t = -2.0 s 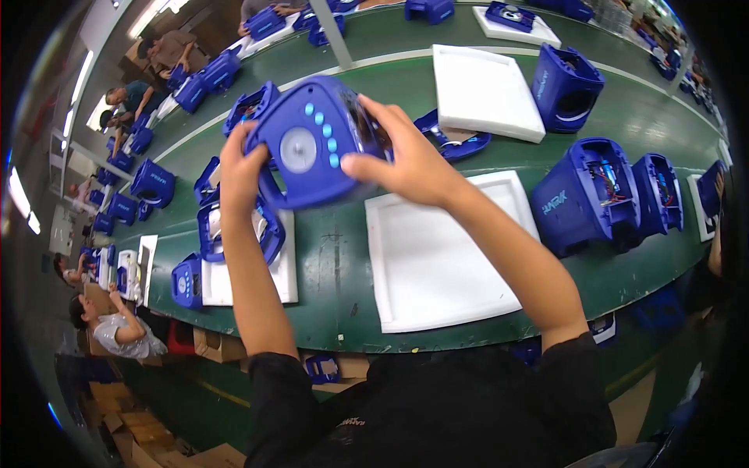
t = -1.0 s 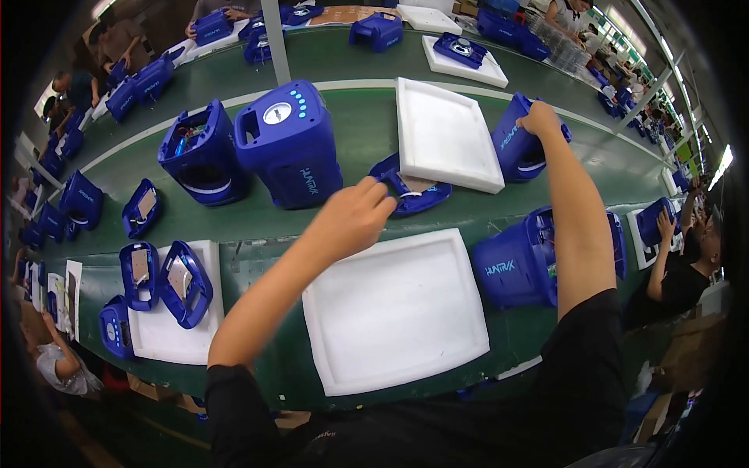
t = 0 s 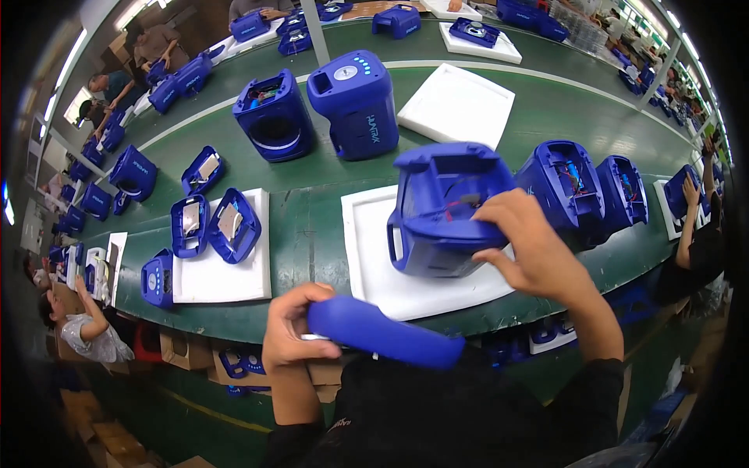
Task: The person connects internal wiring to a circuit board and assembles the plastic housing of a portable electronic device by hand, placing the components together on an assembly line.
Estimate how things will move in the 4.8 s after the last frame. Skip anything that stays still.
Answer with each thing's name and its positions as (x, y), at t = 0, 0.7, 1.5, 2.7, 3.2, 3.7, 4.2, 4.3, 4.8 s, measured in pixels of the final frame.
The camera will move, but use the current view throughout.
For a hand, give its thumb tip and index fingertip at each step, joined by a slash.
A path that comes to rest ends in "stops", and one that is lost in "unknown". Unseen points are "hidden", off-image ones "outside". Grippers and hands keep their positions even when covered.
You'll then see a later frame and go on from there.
blue speaker housing: (449, 211) (436, 217) (436, 217) (436, 217) (438, 229) (432, 222) stops
blue speaker top cover: (384, 332) (439, 368) (417, 360) (439, 331) (450, 333) (452, 339) (435, 350) stops
left hand: (323, 363)/(327, 294) (416, 372)/(431, 354) (396, 388)/(399, 354) (409, 321)/(388, 299) (414, 329)/(390, 307) (420, 365)/(400, 329) (416, 373)/(409, 347) stops
right hand: (483, 255)/(483, 219) (432, 350)/(401, 342) (450, 305)/(443, 301) (461, 183)/(456, 160) (450, 200)/(436, 170) (481, 310)/(481, 322) (443, 310)/(429, 306) (446, 309)/(430, 304) (453, 305)/(442, 303)

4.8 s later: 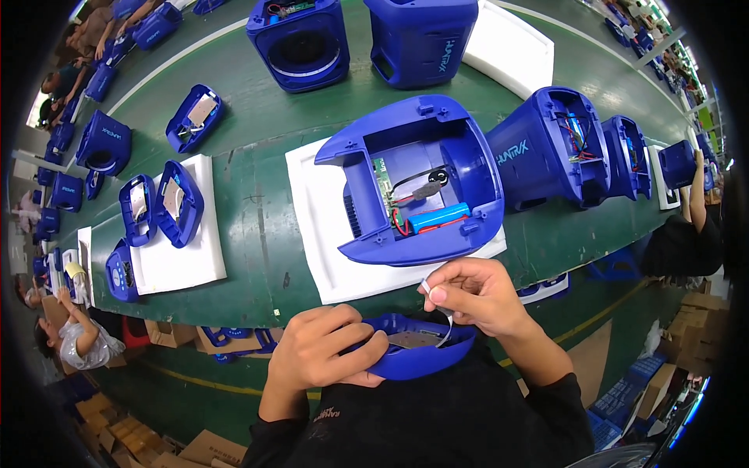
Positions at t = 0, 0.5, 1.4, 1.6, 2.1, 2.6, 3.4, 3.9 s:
blue speaker top cover: (413, 347) (440, 310) (447, 277) (446, 277) (449, 274) (447, 271) (448, 265) (453, 261)
left hand: (391, 374)/(379, 341) (397, 334)/(349, 275) (393, 292)/(364, 240) (396, 293)/(361, 239) (395, 290)/(364, 239) (387, 286)/(364, 237) (387, 281)/(369, 231) (390, 277)/(375, 229)
right hand: (435, 291)/(421, 285) (416, 177)/(419, 174) (412, 179)/(421, 190) (409, 186)/(419, 193) (412, 175)/(420, 181) (415, 173)/(423, 179) (415, 174)/(420, 182) (410, 175)/(423, 185)

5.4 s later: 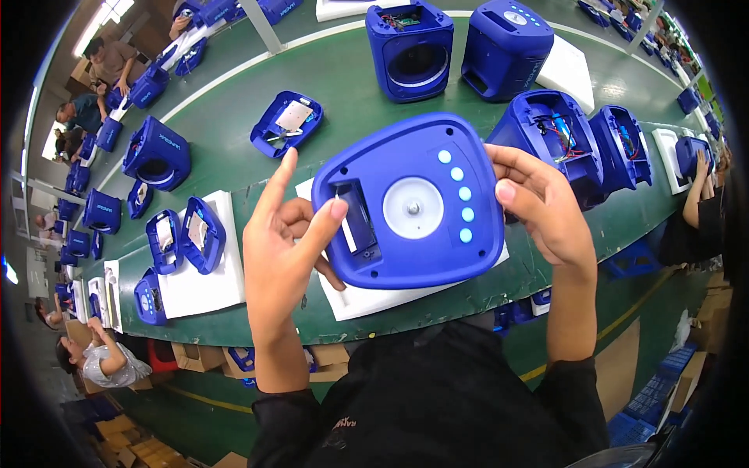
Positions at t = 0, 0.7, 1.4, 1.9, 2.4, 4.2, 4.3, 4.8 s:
blue speaker housing: (407, 211) (398, 205) (388, 203) (356, 229) (294, 270) (212, 148) (222, 139) (251, 109)
blue speaker top cover: (407, 201) (397, 193) (384, 191) (287, 238) (210, 298) (175, 146) (187, 134) (225, 84)
left hand: (337, 199)/(320, 170) (311, 187)/(318, 178) (313, 187)/(322, 174) (264, 230)/(266, 201) (280, 317)/(288, 291) (176, 158)/(177, 146) (180, 144)/(182, 134) (212, 92)/(215, 82)
right hand: (494, 188)/(474, 154) (449, 208)/(446, 158) (433, 214)/(438, 163) (342, 315)/(355, 203) (263, 367)/(234, 340) (193, 142)/(220, 86) (208, 123)/(237, 78) (276, 58)/(293, 51)

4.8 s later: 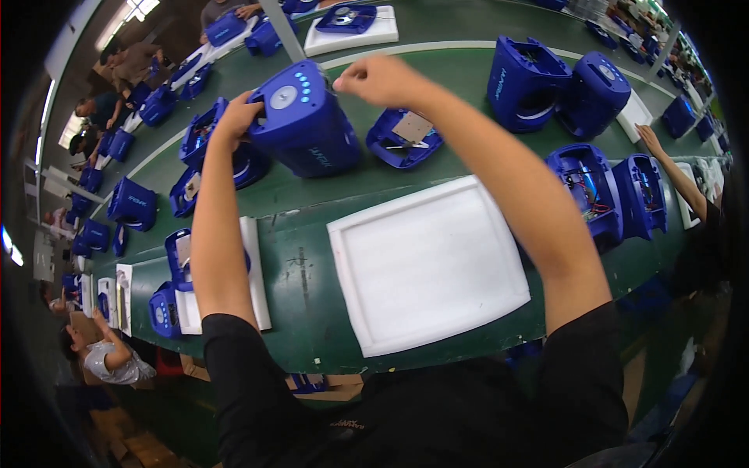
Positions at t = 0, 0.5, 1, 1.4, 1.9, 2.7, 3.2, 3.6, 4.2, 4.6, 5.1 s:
blue speaker housing: (309, 129) (328, 135) stops
blue speaker top cover: (284, 98) (303, 97) stops
blue speaker housing: (527, 84) (535, 91) (524, 70) (497, 120) (417, 278) (413, 275) (413, 275) (417, 280) (409, 279) (420, 278) (410, 279)
blue speaker top cover: (405, 136) (405, 136) (425, 133) (337, 287) (360, 413) (407, 399) (399, 379) (397, 376) (386, 389) (386, 399) (387, 384)
left hand: (267, 104)/(269, 93) (342, 116)/(342, 104) (413, 164)/(418, 150) (313, 301)/(299, 278) (344, 408)/(328, 399) (386, 407)/(389, 399) (383, 379)/(384, 361) (380, 376)/(380, 357) (374, 388)/(375, 373) (382, 389)/(390, 374) (383, 384)/(375, 363)
right hand: (347, 80)/(361, 74) (528, 71)/(538, 57) (540, 66)/(544, 43) (560, 171)/(558, 123) (462, 342)/(450, 323) (409, 358)/(399, 346) (462, 277)/(447, 248) (442, 251)/(428, 211) (435, 251)/(419, 209) (447, 254)/(430, 208) (448, 244)/(415, 199)

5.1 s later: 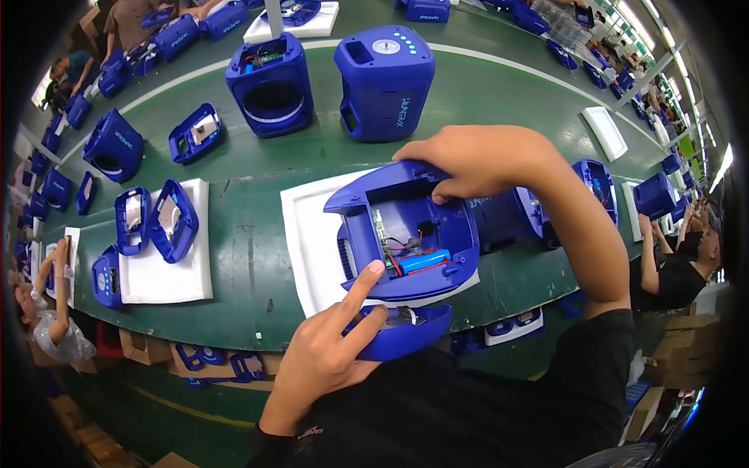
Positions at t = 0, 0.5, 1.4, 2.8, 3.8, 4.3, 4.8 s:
blue speaker top cover: (398, 331) (399, 336) (398, 335) (391, 353) (261, 378) (267, 388) (284, 395)
left hand: (379, 343)/(376, 316) (377, 354)/(372, 332) (364, 345)/(363, 329) (373, 358)/(358, 328) (221, 339)/(236, 340) (225, 340)/(242, 341) (243, 346)/(254, 345)
right hand: (440, 199)/(410, 161) (447, 238)/(402, 158) (464, 236)/(421, 151) (501, 235)/(465, 228) (307, 281)/(297, 256) (330, 289)/(308, 308) (343, 364)/(336, 369)

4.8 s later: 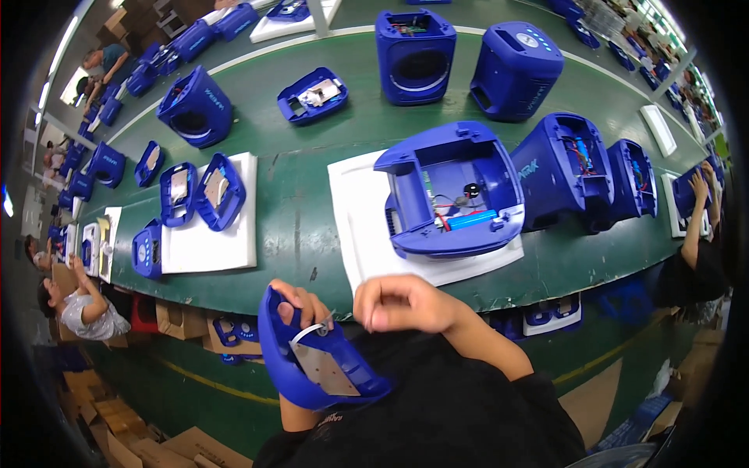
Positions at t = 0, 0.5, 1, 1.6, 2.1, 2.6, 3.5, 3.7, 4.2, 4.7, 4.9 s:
blue speaker top cover: (318, 355) (355, 322) (369, 310) (380, 311) (382, 318) (353, 342) (464, 269) (472, 259) stops
left hand: (283, 302)/(294, 303) (374, 281)/(371, 254) (390, 278)/(395, 250) (399, 272)/(397, 252) (386, 284)/(372, 270) (334, 327)/(335, 306) (425, 279)/(393, 244) (436, 279)/(398, 238) (442, 287)/(399, 234) stops
right hand: (381, 321)/(374, 327) (471, 153)/(458, 117) (466, 176)/(447, 141) (468, 167)/(457, 131) (409, 301)/(391, 312) (393, 292)/(391, 289) (452, 180)/(452, 183) (447, 182)/(449, 187) (443, 195)/(448, 207) (445, 183)/(450, 190) (445, 187)/(451, 193)

